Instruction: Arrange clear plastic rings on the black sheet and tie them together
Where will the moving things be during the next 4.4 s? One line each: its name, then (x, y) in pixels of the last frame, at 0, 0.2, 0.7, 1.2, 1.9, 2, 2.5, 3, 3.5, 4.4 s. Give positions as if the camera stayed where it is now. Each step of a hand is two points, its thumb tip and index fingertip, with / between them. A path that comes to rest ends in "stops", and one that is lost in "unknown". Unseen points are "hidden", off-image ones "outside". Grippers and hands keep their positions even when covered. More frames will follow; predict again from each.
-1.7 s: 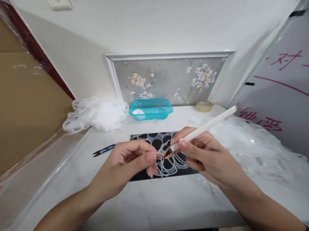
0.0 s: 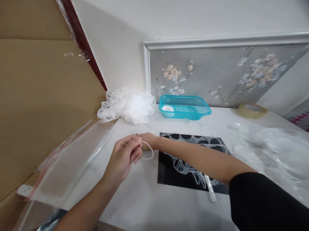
blue and black thread snips: (180, 143) (187, 142) (200, 140) (241, 152) (230, 154) (229, 152) (231, 152) (228, 150) stops
large clear plastic ring: (146, 151) (146, 155) (183, 169) (222, 160) (219, 163) (218, 162) (217, 161) (217, 161) (218, 161) (215, 160)
left hand: (140, 137)/(139, 149) (141, 141)/(142, 154) (180, 151)/(180, 165) (219, 144)/(216, 166) (216, 142)/(216, 157) (215, 142)/(216, 156) (215, 139)/(216, 154) (215, 139)/(217, 155) (214, 140)/(216, 155) (213, 137)/(216, 154)
right hand: (132, 147)/(135, 145) (135, 149)/(138, 148) (205, 141)/(184, 140) (249, 156)/(247, 181) (237, 155)/(236, 178) (234, 153)/(232, 174) (239, 155)/(239, 178) (234, 152)/(242, 178) (237, 153)/(244, 177) (235, 153)/(245, 179)

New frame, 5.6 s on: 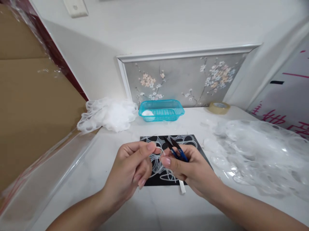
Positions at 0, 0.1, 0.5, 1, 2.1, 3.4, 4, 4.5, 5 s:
blue and black thread snips: (177, 150) (178, 149) (168, 113) (139, 103) (152, 139) (152, 139) (152, 139) (152, 139) (149, 136)
large clear plastic ring: (156, 162) (156, 163) (137, 141) (128, 135) (130, 139) (130, 137) (131, 137) (130, 136) (130, 139)
small clear plastic ring: hidden hidden hidden hidden hidden (140, 107) (145, 106) (143, 116) hidden
left hand: (154, 142)/(160, 155) (154, 144)/(159, 157) (133, 127)/(134, 136) (127, 127)/(128, 132) (126, 128)/(127, 134) (125, 129)/(126, 134) (126, 130)/(127, 135) (126, 129)/(126, 134) (129, 128)/(132, 135)
right hand: (162, 161)/(164, 162) (163, 160)/(165, 163) (162, 108)/(164, 116) (135, 103)/(137, 105) (147, 125)/(144, 124) (142, 106)/(138, 101) (144, 103)/(148, 103) (141, 116)/(143, 116) (149, 139)/(152, 137)

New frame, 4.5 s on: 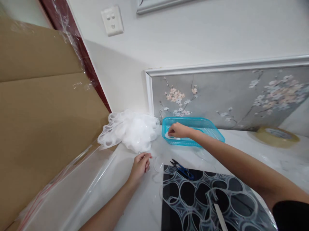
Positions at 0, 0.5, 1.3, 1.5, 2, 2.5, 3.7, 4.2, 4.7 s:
blue and black thread snips: (182, 169) (178, 165) hidden hidden hidden hidden hidden hidden hidden
large clear plastic ring: (156, 164) (168, 188) hidden hidden hidden hidden hidden hidden hidden
left hand: (152, 153)/(151, 158) (167, 169)/(169, 179) unknown
right hand: (167, 135)/(170, 135) (178, 168)/(182, 166) unknown

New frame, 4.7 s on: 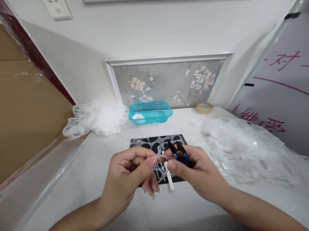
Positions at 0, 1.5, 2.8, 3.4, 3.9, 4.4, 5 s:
blue and black thread snips: (181, 155) (166, 156) (165, 158) (165, 159) (165, 159) (177, 156) (176, 154)
large clear plastic ring: (161, 167) (157, 169) (158, 170) (158, 171) (158, 172) (157, 171) (159, 170)
left hand: (154, 158)/(158, 163) (150, 161)/(155, 161) (155, 160)/(153, 162) (152, 159)/(150, 161) (154, 159)/(151, 163) (154, 159)/(149, 169) (154, 162)/(155, 166)
right hand: (166, 165)/(164, 166) (169, 154)/(163, 171) (169, 159)/(158, 169) (167, 160)/(154, 162) (166, 159)/(155, 167) (161, 172)/(164, 170) (175, 150)/(161, 165)

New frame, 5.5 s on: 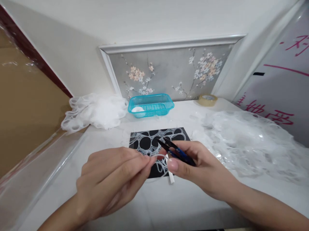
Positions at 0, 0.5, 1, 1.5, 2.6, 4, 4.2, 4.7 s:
blue and black thread snips: (176, 152) (179, 153) (168, 150) (166, 157) (166, 160) (172, 150) (166, 156) (165, 157)
left hand: (150, 157)/(149, 163) (154, 160)/(155, 162) (147, 158)/(150, 158) (143, 166)/(148, 162) (145, 167)/(151, 164) (149, 160)/(151, 162) stops
right hand: (164, 163)/(164, 166) (163, 172)/(166, 170) (173, 147)/(184, 173) (170, 156)/(174, 178) (171, 157)/(174, 182) (177, 148)/(160, 162) (168, 155)/(155, 163) (167, 158)/(153, 162)

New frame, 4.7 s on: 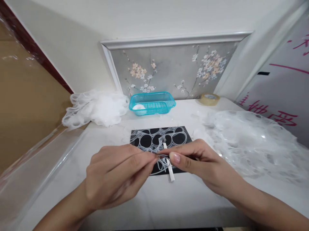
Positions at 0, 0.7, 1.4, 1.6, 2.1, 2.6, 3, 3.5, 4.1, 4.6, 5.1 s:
blue and black thread snips: (167, 155) (166, 154) (165, 155) (165, 155) (167, 154) (166, 156) (166, 156) (176, 146) (182, 150) (182, 149) (182, 142)
left hand: (153, 158)/(154, 160) (151, 157)/(154, 159) (151, 154)/(152, 160) (152, 155)/(151, 161) (152, 157)/(152, 161) (152, 155)/(153, 160) (152, 157)/(152, 159) (151, 154)/(149, 160) (151, 157)/(152, 152) (154, 156)/(155, 156) (152, 155)/(155, 155)
right hand: (169, 156)/(155, 159) (168, 156)/(154, 159) (167, 156)/(154, 156) (166, 157)/(154, 157) (170, 157)/(159, 163) (168, 157)/(156, 161) (169, 156)/(158, 166) (166, 152)/(156, 149) (163, 166)/(166, 167) (164, 165)/(166, 166) (168, 156)/(172, 164)

